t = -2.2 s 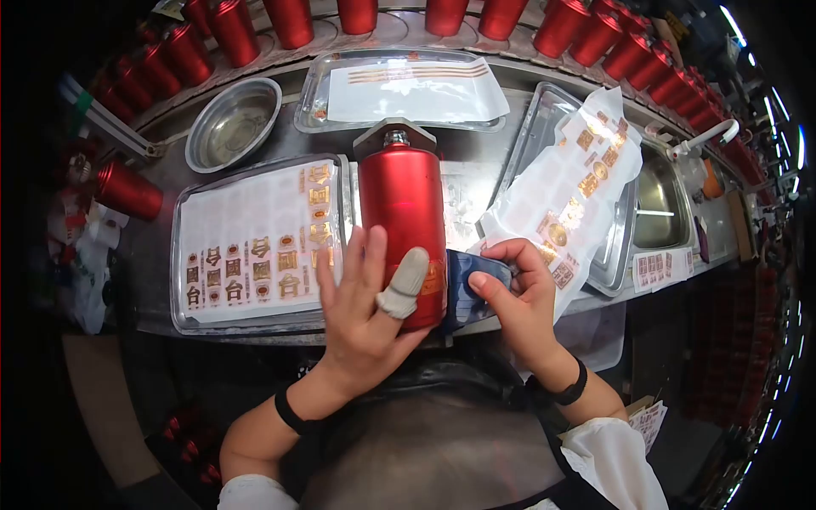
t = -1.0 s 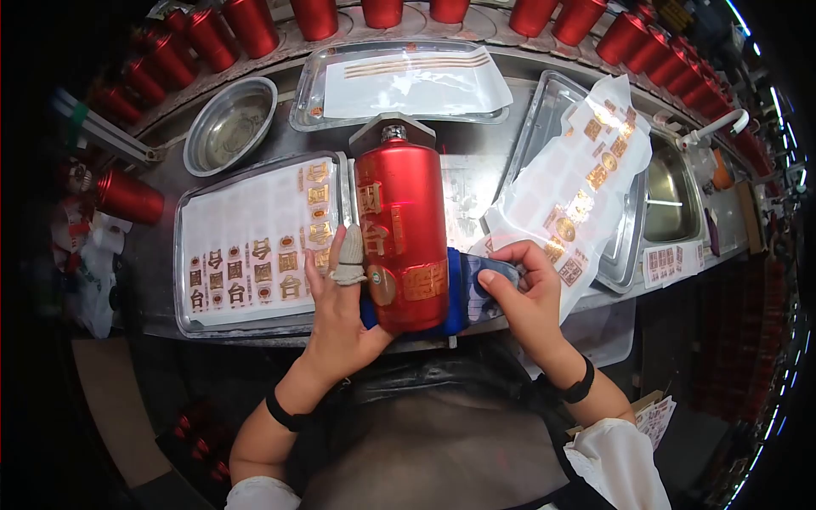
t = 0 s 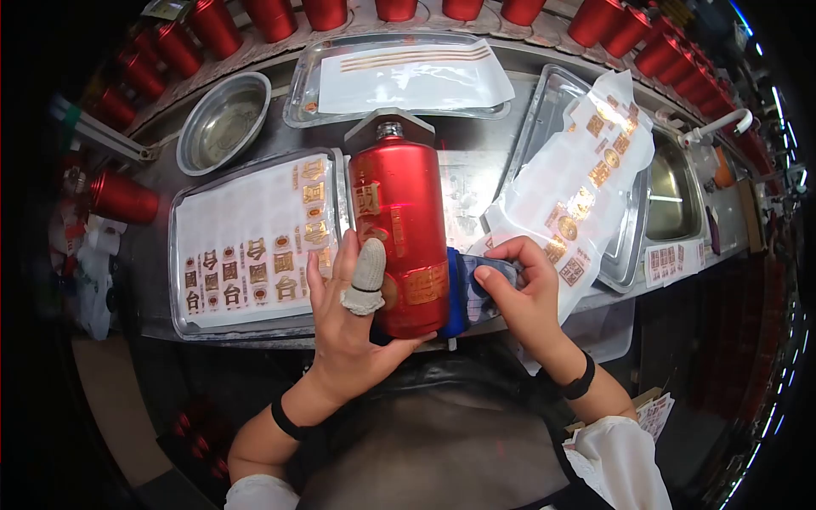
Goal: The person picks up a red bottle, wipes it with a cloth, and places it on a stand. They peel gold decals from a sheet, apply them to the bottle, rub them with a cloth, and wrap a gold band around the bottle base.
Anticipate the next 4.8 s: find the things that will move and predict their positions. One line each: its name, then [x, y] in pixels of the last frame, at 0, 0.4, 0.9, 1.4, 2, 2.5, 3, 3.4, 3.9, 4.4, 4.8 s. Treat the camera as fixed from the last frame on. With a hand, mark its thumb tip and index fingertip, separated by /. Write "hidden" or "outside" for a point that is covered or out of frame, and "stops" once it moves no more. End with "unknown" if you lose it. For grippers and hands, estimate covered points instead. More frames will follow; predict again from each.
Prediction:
dark blue squeegee card: [486, 286] [478, 294] [479, 264] [488, 320] [464, 330] [471, 287] [453, 333] [526, 181] [497, 80] [506, 82] [491, 72]
left hand: [421, 328]/[381, 246] [409, 323]/[369, 246] [403, 323]/[386, 252] [390, 311]/[434, 286] [389, 321]/[353, 250] [394, 321]/[360, 246] [404, 328]/[414, 254] [405, 350]/[359, 240] [333, 280]/[281, 191] [327, 255]/[284, 175] [276, 214]/[244, 146]
right hand: [479, 270]/[487, 259] [472, 280]/[482, 265] [470, 270]/[482, 249] [480, 327]/[485, 315] [461, 332]/[460, 323] [457, 293]/[468, 279] [448, 338]/[444, 322] [527, 164]/[520, 146] [487, 56]/[498, 56] [493, 53]/[505, 55] [467, 35]/[476, 35]

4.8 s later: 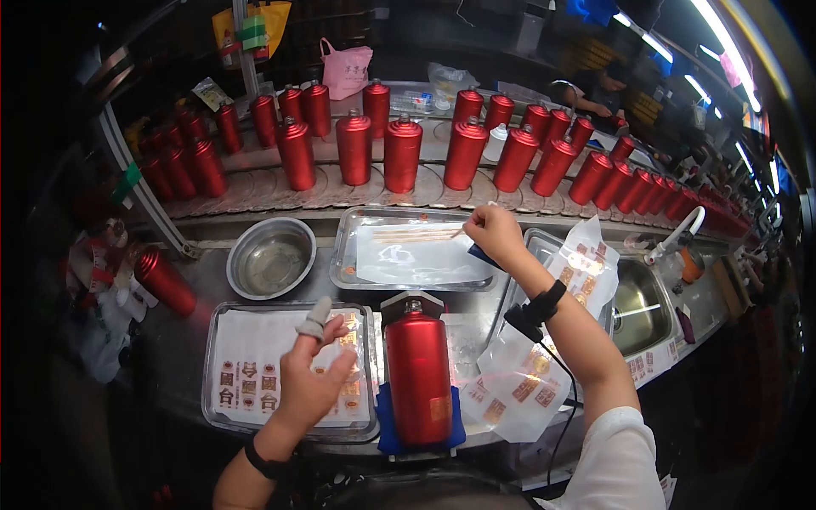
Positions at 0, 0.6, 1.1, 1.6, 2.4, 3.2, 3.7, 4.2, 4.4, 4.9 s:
dark blue squeegee card: [485, 255] [539, 380] hidden hidden hidden hidden hidden hidden hidden hidden
thin gold band strip: [427, 238] [447, 363] [478, 422] [437, 441] [445, 434] [444, 433] [438, 434] [436, 434] [438, 432] [442, 431]
left hand: [346, 354]/[324, 303] [379, 379]/[385, 328] [444, 450]/[465, 421] [409, 445]/[405, 409] [417, 438]/[384, 388] [416, 434]/[388, 389] [389, 446]/[387, 422] [399, 457]/[406, 441] [407, 454]/[418, 439] [425, 440]/[425, 441]
right hand: [469, 226]/[475, 225] [517, 343]/[524, 348] [497, 432]/[489, 419] [463, 440]/[467, 440] [475, 431]/[480, 432] [473, 426]/[477, 429] [471, 429]/[475, 430] [465, 427]/[471, 426] [463, 425]/[470, 426] [457, 429]/[464, 430]

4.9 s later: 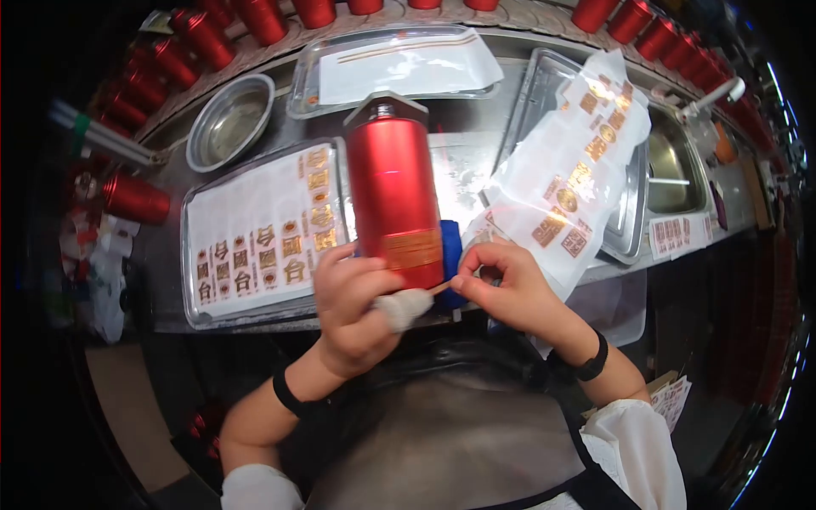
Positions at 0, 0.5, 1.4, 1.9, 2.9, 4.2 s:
thin gold band strip: [439, 288] [432, 292] [427, 294] [438, 290] [430, 294] [419, 296]
left hand: [411, 303]/[405, 305] [403, 307]/[404, 305] [394, 305]/[392, 305] [418, 298]/[413, 301] [404, 300]/[398, 304] [395, 301]/[389, 297]

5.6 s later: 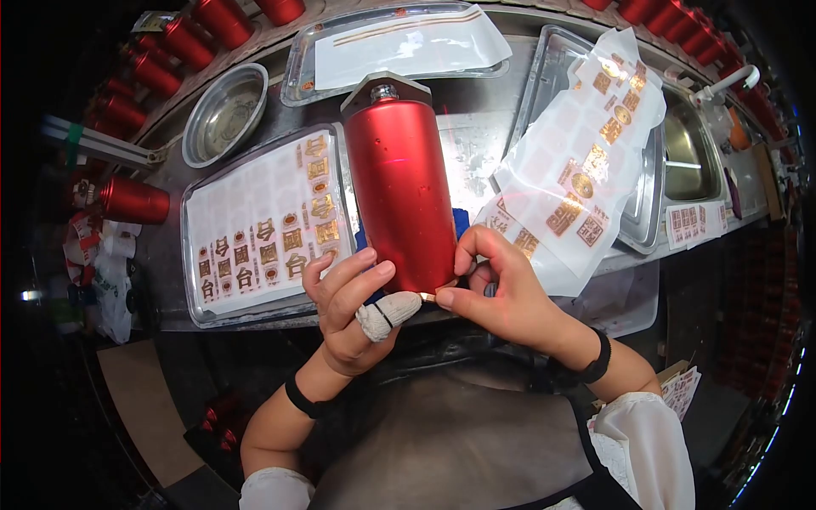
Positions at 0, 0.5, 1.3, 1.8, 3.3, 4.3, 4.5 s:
red bottle with gold lettering: [400, 191] [401, 190] [400, 191] [400, 192] [400, 193] [385, 194] [384, 198]
thin gold band strip: [428, 296] [436, 292] [427, 294] [429, 294] hidden [419, 299] [412, 302]
left hand: [402, 300]/[407, 297] [409, 300]/[418, 303] [402, 302]/[412, 298] [405, 299]/[413, 296] [417, 298]/[416, 302] [426, 292]/[402, 233] [424, 294]/[390, 231]
right hand: [441, 300]/[462, 273] [443, 303]/[462, 270] [435, 292]/[461, 270] [441, 295]/[464, 271] [445, 289]/[461, 269] [490, 297]/[469, 288] [472, 315]/[447, 314]

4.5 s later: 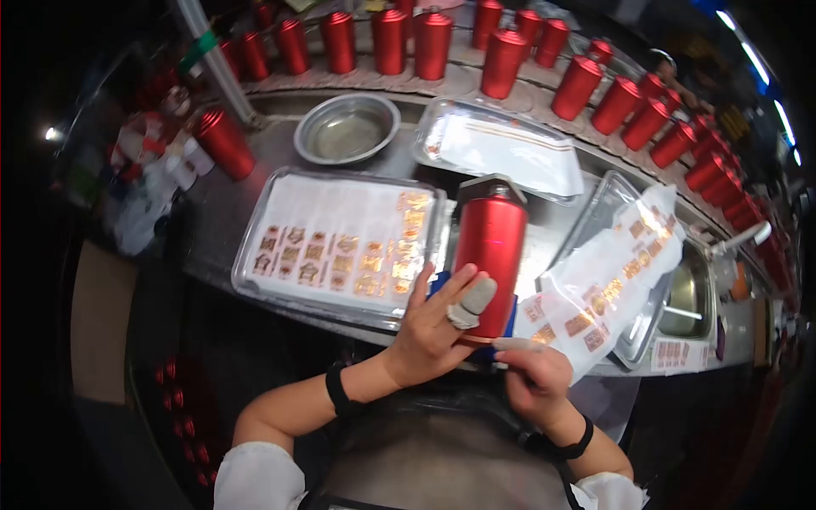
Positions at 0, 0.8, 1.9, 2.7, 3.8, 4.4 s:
dark blue squeegee card: hidden hidden [688, 366] [675, 326] hidden hidden
square gold seal decal: hidden hidden [693, 347] hidden [526, 306] [498, 243]
left hand: [483, 339]/[489, 286] [474, 335]/[467, 279] [469, 336]/[451, 273] [465, 335]/[453, 274] [470, 335]/[454, 256] [485, 268]/[456, 219]
right hand: [509, 365]/[499, 356] [528, 356]/[520, 345] [689, 350]/[695, 338] [668, 310]/[672, 309] [545, 311]/[551, 304] [514, 235]/[519, 232]

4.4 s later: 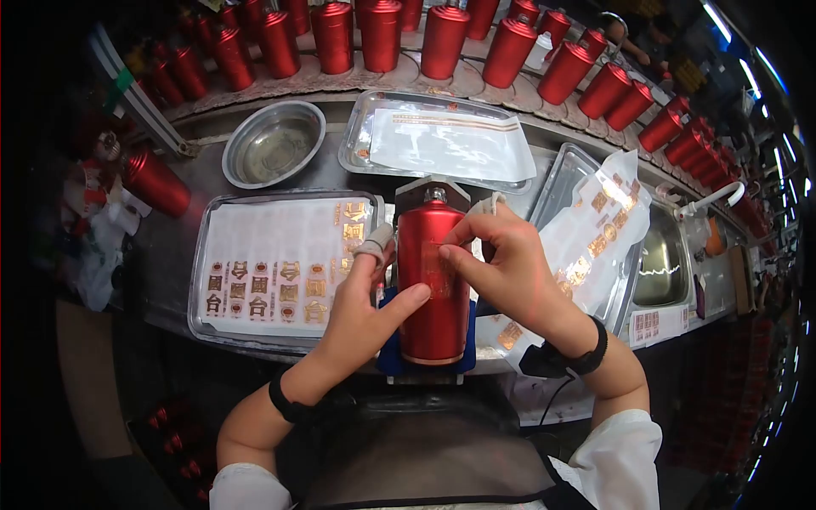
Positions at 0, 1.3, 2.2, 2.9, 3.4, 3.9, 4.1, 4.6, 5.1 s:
red bottle with gold lettering: [433, 280] [434, 275] [432, 276] [431, 277] [429, 278] [429, 278] [430, 279] [425, 280] [418, 287]
dark blue squeegee card: hidden hidden hidden hidden hidden [522, 291] [520, 250] [433, 262] [426, 251]
left hand: [424, 295]/[390, 237] [432, 279]/[411, 242] [427, 281]/[410, 240] [425, 282]/[405, 238] [424, 280]/[407, 246] [420, 294]/[399, 241] [425, 302]/[402, 245] [415, 298]/[398, 253] [389, 279]/[399, 261]
right hand: [452, 254]/[458, 249] [449, 272]/[475, 245] [444, 282]/[474, 244] [444, 276]/[471, 246] [444, 274]/[471, 246] [520, 224]/[512, 231] [525, 232]/[521, 223] [450, 278]/[435, 270] [412, 265]/[397, 238]

